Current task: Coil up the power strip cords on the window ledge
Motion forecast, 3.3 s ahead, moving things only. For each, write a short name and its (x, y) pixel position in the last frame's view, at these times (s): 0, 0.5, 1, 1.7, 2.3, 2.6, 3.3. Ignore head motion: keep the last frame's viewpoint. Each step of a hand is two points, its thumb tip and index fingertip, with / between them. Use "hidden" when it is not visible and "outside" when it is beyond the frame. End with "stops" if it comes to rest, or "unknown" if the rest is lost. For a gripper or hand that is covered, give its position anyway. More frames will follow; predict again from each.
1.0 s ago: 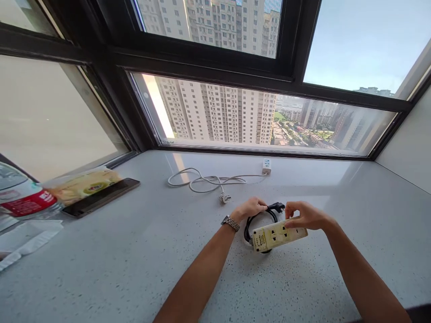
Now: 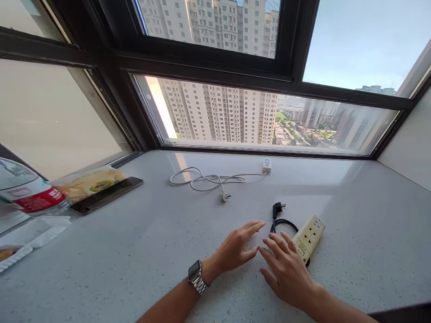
cream power strip with black cord: (307, 239) (329, 208) (365, 198) stops
left hand: (257, 246)/(269, 226) (219, 197)/(218, 190) (244, 210)/(243, 204) (239, 209)/(240, 198) (244, 206)/(242, 202) (272, 240)/(269, 213) unknown
right hand: (260, 269)/(257, 250) (303, 221)/(298, 217) (316, 204)/(320, 218) (275, 218)/(276, 211) (290, 205)/(288, 202) (283, 222)/(272, 206) (258, 235)/(274, 241)

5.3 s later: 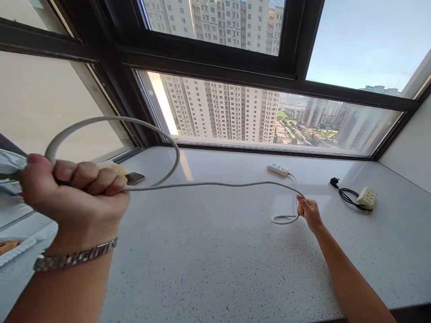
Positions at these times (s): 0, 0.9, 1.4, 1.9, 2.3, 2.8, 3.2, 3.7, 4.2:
white power strip with grey cord: (278, 170) (282, 177) (281, 179) (281, 178) (297, 186) (297, 188) (292, 196) (308, 206) (307, 210)
left hand: (71, 158)/(86, 190) (265, 191)/(259, 207) (161, 161)/(157, 168) (139, 160)/(143, 179) (249, 192)/(245, 212) (275, 202)/(273, 213) (223, 181)/(221, 202) (256, 217)/(243, 231) (273, 264)/(254, 259)
right hand: (298, 196)/(305, 212) (264, 236)/(264, 241) (283, 205)/(290, 218) (287, 202)/(294, 215) (287, 199)/(286, 212) (268, 219)/(274, 229) (269, 213)/(277, 222) (278, 205)/(280, 205) (287, 204)/(264, 201)

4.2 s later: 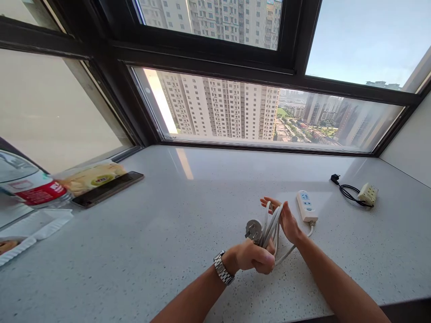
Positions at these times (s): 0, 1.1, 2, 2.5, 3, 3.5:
white power strip with grey cord: (306, 206) (306, 207) (306, 207) (311, 190) (317, 167) (318, 167)
left hand: (272, 261)/(254, 256) (255, 201)/(253, 221) (250, 206)/(242, 195) (264, 217)/(262, 197) (261, 214)/(262, 203) (255, 210)/(254, 212)
right hand: (287, 200)/(263, 199) (285, 205)/(285, 227) (253, 242)/(247, 234) (287, 221)/(293, 224) (298, 203)/(295, 195) (308, 185)/(303, 182)

